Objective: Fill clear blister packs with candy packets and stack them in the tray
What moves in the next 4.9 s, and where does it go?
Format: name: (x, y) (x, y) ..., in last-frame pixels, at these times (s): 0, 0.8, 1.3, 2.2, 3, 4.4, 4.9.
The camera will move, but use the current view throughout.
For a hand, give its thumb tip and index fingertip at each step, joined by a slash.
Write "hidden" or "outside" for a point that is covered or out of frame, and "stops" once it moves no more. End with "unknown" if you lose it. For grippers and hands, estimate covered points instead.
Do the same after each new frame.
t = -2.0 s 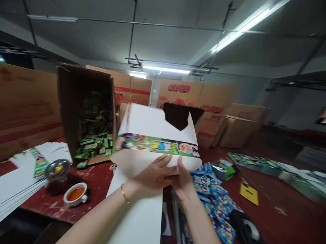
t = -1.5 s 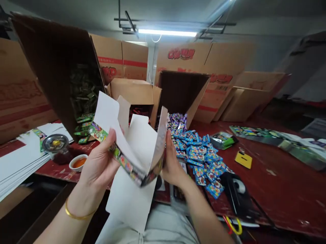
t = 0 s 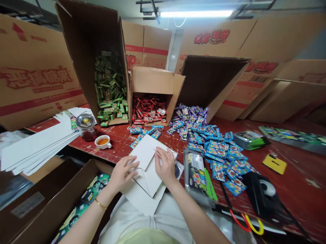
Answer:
white and green cardboard display box: (149, 165) (147, 170) (140, 169) (142, 176) (136, 175) outside outside
left hand: (135, 165)/(137, 159) (137, 160)/(130, 150) unknown
right hand: (156, 155)/(154, 147) (166, 162)/(179, 149) (157, 165)/(170, 148) (144, 184)/(174, 154) (138, 184)/(165, 157) unknown

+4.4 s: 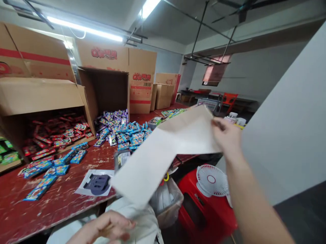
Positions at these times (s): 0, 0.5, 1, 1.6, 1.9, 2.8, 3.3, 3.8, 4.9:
clear pack with black and green card: (123, 160) (123, 160) (123, 160) (123, 160) (123, 165) (101, 152) (94, 148) (88, 148) (93, 158)
right hand: (212, 122)/(209, 119) (183, 120)/(181, 115) (175, 150)/(177, 149) (115, 153)/(113, 154) (119, 156)/(120, 151) (113, 137)/(112, 139) (103, 137)/(105, 138) (95, 162)/(98, 162) (111, 123)/(116, 122)

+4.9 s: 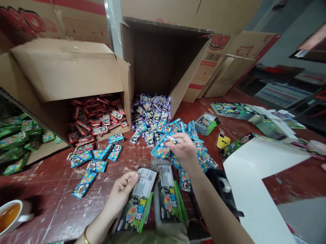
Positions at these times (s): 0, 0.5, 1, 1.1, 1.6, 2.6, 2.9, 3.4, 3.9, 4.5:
clear pack with black and green card: (139, 200) (131, 200) (131, 205) (135, 207) (122, 198) (111, 204) (108, 207) (105, 197) (103, 210) (106, 220)
blue candy packet: (163, 147) (149, 146) (149, 161) (152, 168) hidden hidden hidden hidden hidden hidden
purple candy packet: hidden hidden hidden hidden hidden (116, 156) (107, 167) hidden hidden hidden
red candy packet: hidden hidden hidden hidden hidden hidden hidden (109, 115) (118, 126) (104, 169)
left hand: (137, 174)/(141, 179) (130, 172)/(136, 176) (136, 172)/(141, 178) (138, 173)/(142, 182) (119, 168)/(125, 171) (108, 174)/(114, 175) (104, 176)/(112, 174) (93, 176)/(101, 172) (104, 180)/(103, 174) (112, 183)/(100, 179)
right hand: (165, 144)/(169, 138) (144, 141)/(145, 140) (142, 155)/(142, 158) (142, 157)/(145, 163) (132, 153)/(131, 157) (116, 153)/(116, 142) (111, 165)/(113, 160) (110, 127)/(113, 127) (121, 124)/(121, 123) (110, 168)/(108, 159)

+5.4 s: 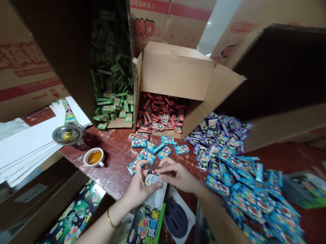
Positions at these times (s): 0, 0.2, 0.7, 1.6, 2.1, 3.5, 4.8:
clear pack with black and green card: (149, 211) (142, 202) (132, 177) (159, 222) (164, 220) (161, 223) (154, 220)
green candy packet: hidden hidden (124, 113) (171, 180) (177, 174) hidden hidden
left hand: (160, 183)/(150, 165) (150, 179)/(144, 175) (135, 168)/(128, 168) (170, 189)/(160, 171) (171, 187)/(163, 166) (164, 189)/(164, 186) (166, 186)/(160, 184)
right hand: (161, 177)/(156, 172) (145, 162)/(148, 170) (124, 117)/(124, 114) (175, 184)/(170, 175) (187, 173)/(187, 172) (175, 193)/(174, 192) (176, 191)/(178, 190)

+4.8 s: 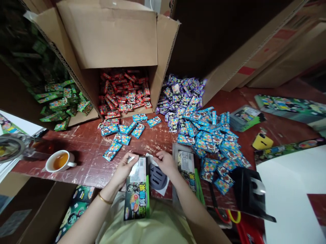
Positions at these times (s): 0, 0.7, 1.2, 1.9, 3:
clear pack with black and green card: (137, 188) (137, 188) (137, 189) (141, 186) (145, 195)
left hand: (139, 157)/(136, 159) (138, 156)/(136, 158) (146, 163)/(141, 158) (148, 179)/(144, 164) (145, 165)/(141, 160)
right hand: (154, 158)/(155, 157) (149, 154)/(150, 144) (144, 155)/(147, 143) (146, 159)/(146, 144) (154, 164)/(165, 149)

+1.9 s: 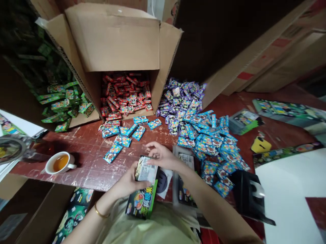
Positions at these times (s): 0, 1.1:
clear pack with black and green card: (143, 188) (147, 197)
left hand: (149, 181)/(145, 166) (147, 167)/(143, 162)
right hand: (148, 161)/(147, 146) (156, 166)/(167, 151)

